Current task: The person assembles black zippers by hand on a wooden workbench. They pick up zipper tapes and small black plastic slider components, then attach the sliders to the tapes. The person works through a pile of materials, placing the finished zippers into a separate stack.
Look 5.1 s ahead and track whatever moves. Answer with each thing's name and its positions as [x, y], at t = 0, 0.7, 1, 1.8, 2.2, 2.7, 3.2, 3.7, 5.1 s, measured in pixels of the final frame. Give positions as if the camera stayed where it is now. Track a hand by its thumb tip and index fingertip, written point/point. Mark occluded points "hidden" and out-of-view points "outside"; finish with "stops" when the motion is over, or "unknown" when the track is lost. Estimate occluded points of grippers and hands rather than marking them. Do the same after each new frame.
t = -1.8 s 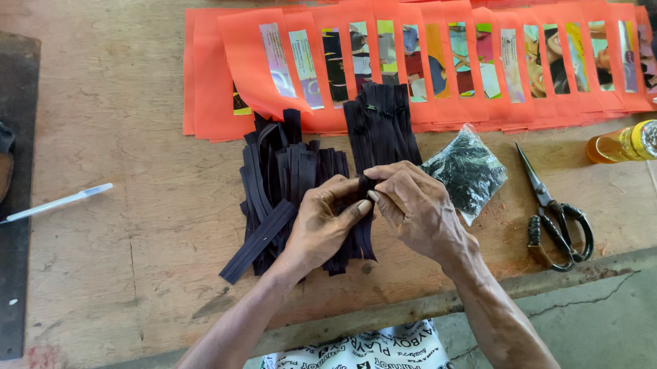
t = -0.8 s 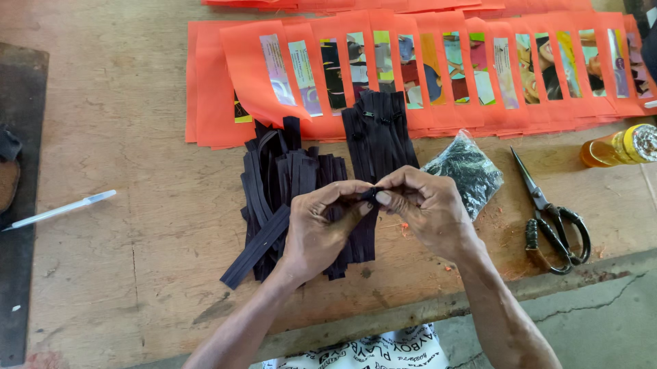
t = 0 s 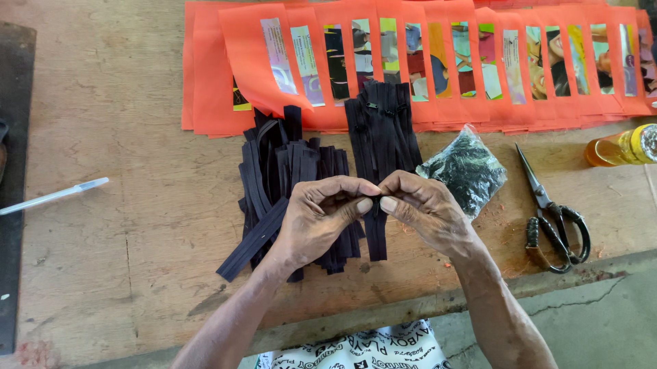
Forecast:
left hand: [367, 205]/[374, 192] [366, 206]/[372, 194] [365, 206]/[372, 192] [370, 208]/[376, 195] [368, 208]/[375, 193] [369, 207]/[375, 194] [367, 209]/[374, 196] [364, 191]/[366, 196] [329, 165]/[373, 185]
right hand: [383, 203]/[379, 202] [382, 205]/[379, 204] [384, 205]/[382, 205] [385, 206]/[383, 205] [384, 203]/[383, 203] [383, 205]/[381, 203] [383, 206]/[380, 204] [373, 207]/[375, 206] [382, 182]/[390, 183]

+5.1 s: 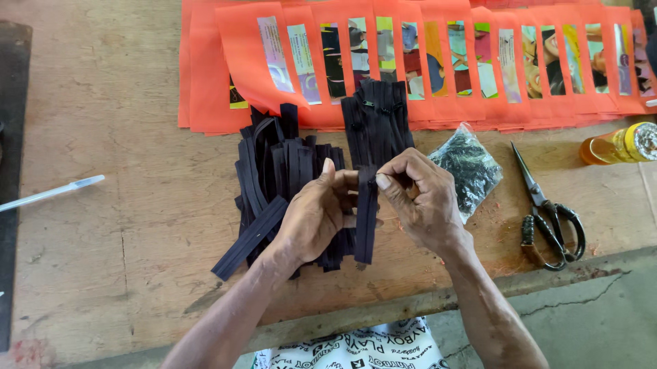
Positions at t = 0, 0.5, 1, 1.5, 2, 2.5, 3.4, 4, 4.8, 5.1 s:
left hand: [326, 160]/[370, 180] [333, 162]/[371, 174] [333, 162]/[368, 175] [368, 200]/[377, 179] [370, 203]/[377, 178] [368, 199]/[374, 179] [371, 195]/[374, 185] [374, 196]/[375, 190] [370, 194]/[374, 186] [369, 191]/[372, 183]
right hand: [379, 177]/[387, 178] [376, 172]/[380, 175] [378, 176]/[378, 178] [382, 184]/[387, 182] [390, 182]/[389, 178] [380, 189]/[390, 187] [383, 181]/[394, 180] [375, 186]/[387, 182] [375, 185]/[387, 184] [395, 186]/[400, 162]

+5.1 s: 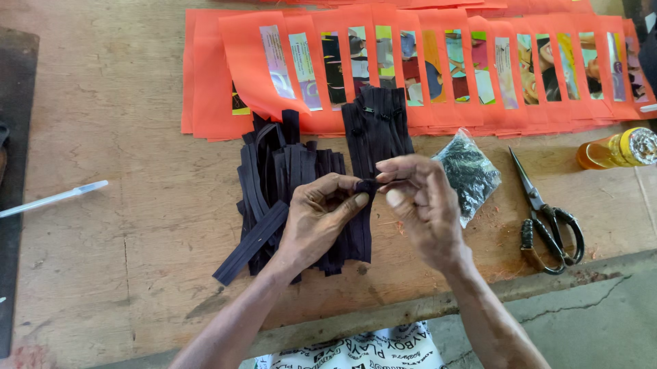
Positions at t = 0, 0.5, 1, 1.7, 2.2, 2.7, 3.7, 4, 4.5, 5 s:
black zipper tape: [361, 223] [377, 233] [373, 228] [368, 226] [371, 230] [362, 224] [365, 234] [366, 232] stops
small black zipper slider: [366, 187] [371, 200] [369, 194] [367, 189] [364, 190] [366, 196] [368, 207] [370, 204] [366, 196] [366, 193]
left hand: [366, 198]/[369, 190] [368, 204]/[362, 183] [365, 201]/[345, 175] [362, 198]/[363, 181] [362, 201]/[363, 187] [361, 202]/[369, 188] [363, 212]/[368, 201] [364, 213]/[370, 196] [360, 203]/[365, 185] [360, 203]/[365, 180]
right hand: [392, 192]/[396, 169] [379, 202]/[378, 197] [377, 209]/[392, 183] [368, 189]/[373, 182] [366, 189]/[375, 185] [379, 205]/[372, 189] [376, 209]/[372, 203] [378, 209]/[374, 202] [376, 202]/[371, 196] [375, 198]/[368, 192]

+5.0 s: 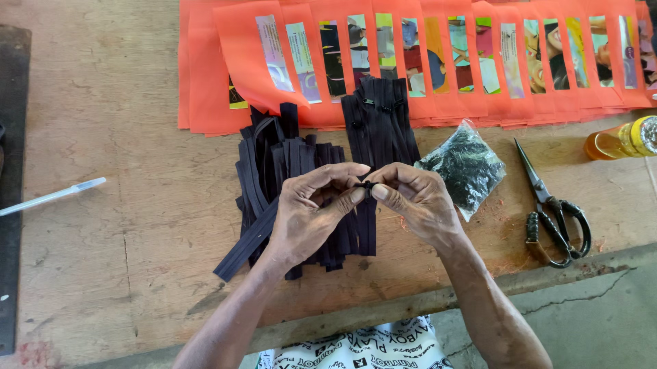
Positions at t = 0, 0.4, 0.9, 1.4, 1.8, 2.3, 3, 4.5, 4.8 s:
black zipper tape: [366, 221] [363, 221] [363, 222] [366, 223] [375, 228] [358, 228] [378, 209] [364, 221] [364, 221]
left hand: [361, 196]/[366, 173] [361, 196]/[364, 179] [362, 197]/[365, 182] [359, 198]/[360, 170] [360, 186]/[361, 190] [354, 179]/[355, 187] [322, 157]/[365, 177] [364, 191]/[373, 173] [363, 186]/[373, 172]
right hand: [376, 191]/[370, 185] [377, 190]/[372, 183] [376, 192]/[370, 185] [375, 192]/[373, 185] [366, 197]/[368, 194] [358, 204]/[360, 190] [378, 172]/[381, 174] stops

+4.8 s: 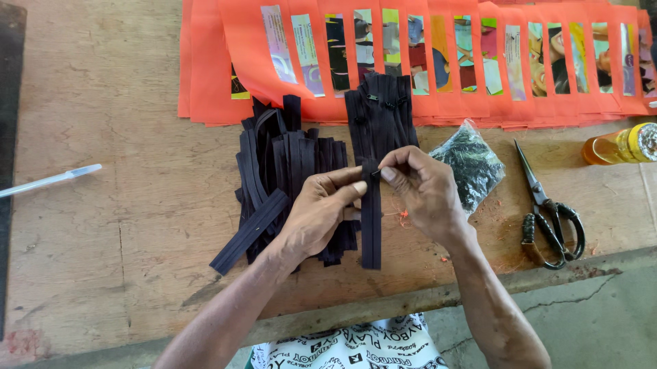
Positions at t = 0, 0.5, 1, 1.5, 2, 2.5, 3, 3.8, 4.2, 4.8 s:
black zipper tape: [371, 215] [364, 223] [404, 151] [389, 116] stops
black zipper tape: hidden hidden hidden hidden hidden [348, 176] [357, 193] [396, 232] [376, 247] [373, 249]
left hand: [366, 183]/[377, 169] [360, 170]/[359, 173] [356, 192]/[360, 170] [292, 174]/[306, 150] [277, 176]/[290, 151] [355, 181]/[342, 160] [360, 181]/[355, 177] [391, 215]/[396, 213] [383, 207]/[384, 206] [381, 205]/[381, 210]
right hand: [383, 174]/[382, 169] [368, 197]/[370, 192] [407, 128]/[412, 126] [358, 155]/[352, 139] [298, 214]/[288, 186] [360, 174]/[363, 169] [399, 167]/[385, 141] [404, 219]/[402, 205] [386, 213]/[384, 203] [386, 212]/[392, 206]

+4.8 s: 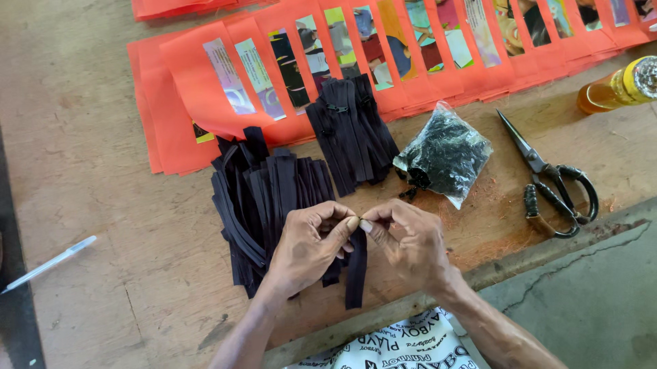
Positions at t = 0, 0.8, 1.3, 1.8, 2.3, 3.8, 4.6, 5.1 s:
black zipper tape: [356, 266] [346, 237] [337, 234] [337, 239] stops
small black zipper slider: hidden [396, 193] [362, 198] [340, 200] stops
left hand: [355, 221]/[359, 225] [340, 210]/[335, 202] [329, 201]/[327, 190] [335, 209]/[319, 178] [331, 206]/[310, 190] [331, 211]/[332, 196] [330, 211]/[328, 186] [330, 209]/[331, 196]
right hand: [365, 225]/[369, 218] [394, 183]/[399, 174] [370, 199]/[370, 197] [349, 204]/[348, 198] [347, 196]/[345, 178] [347, 207]/[347, 205] [349, 199]/[349, 201] [350, 199]/[351, 202]

